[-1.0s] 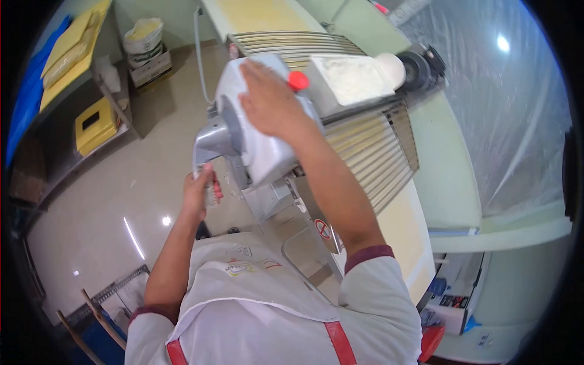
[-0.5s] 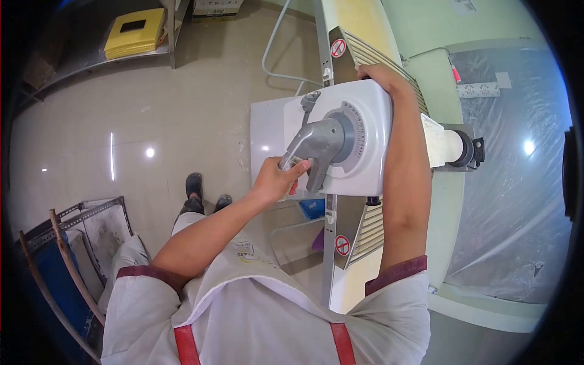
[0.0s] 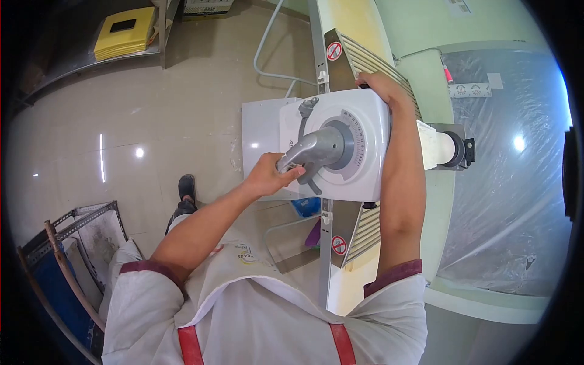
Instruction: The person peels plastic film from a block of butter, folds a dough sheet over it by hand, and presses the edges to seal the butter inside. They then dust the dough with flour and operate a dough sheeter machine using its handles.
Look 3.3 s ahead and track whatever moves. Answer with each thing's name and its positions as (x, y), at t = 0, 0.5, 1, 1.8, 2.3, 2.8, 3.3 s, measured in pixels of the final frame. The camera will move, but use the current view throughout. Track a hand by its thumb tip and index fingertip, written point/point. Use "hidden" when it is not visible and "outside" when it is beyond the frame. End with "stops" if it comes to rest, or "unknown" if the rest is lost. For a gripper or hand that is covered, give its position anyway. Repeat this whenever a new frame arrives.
grey metal dough sheeter adjustment handle: (302, 151) (305, 147) (302, 148) (301, 146) (298, 141) (296, 140) (298, 145)
left hand: (304, 169)/(295, 172) (310, 165)/(299, 168) (311, 163)/(297, 167) (301, 167)/(297, 153) (297, 166)/(291, 159) stops
right hand: (358, 75)/(359, 86) (364, 118)/(380, 96) (393, 199)/(403, 184) (399, 195)/(387, 183) (387, 176)/(398, 158) (378, 130)/(393, 108) (361, 85)/(366, 81)

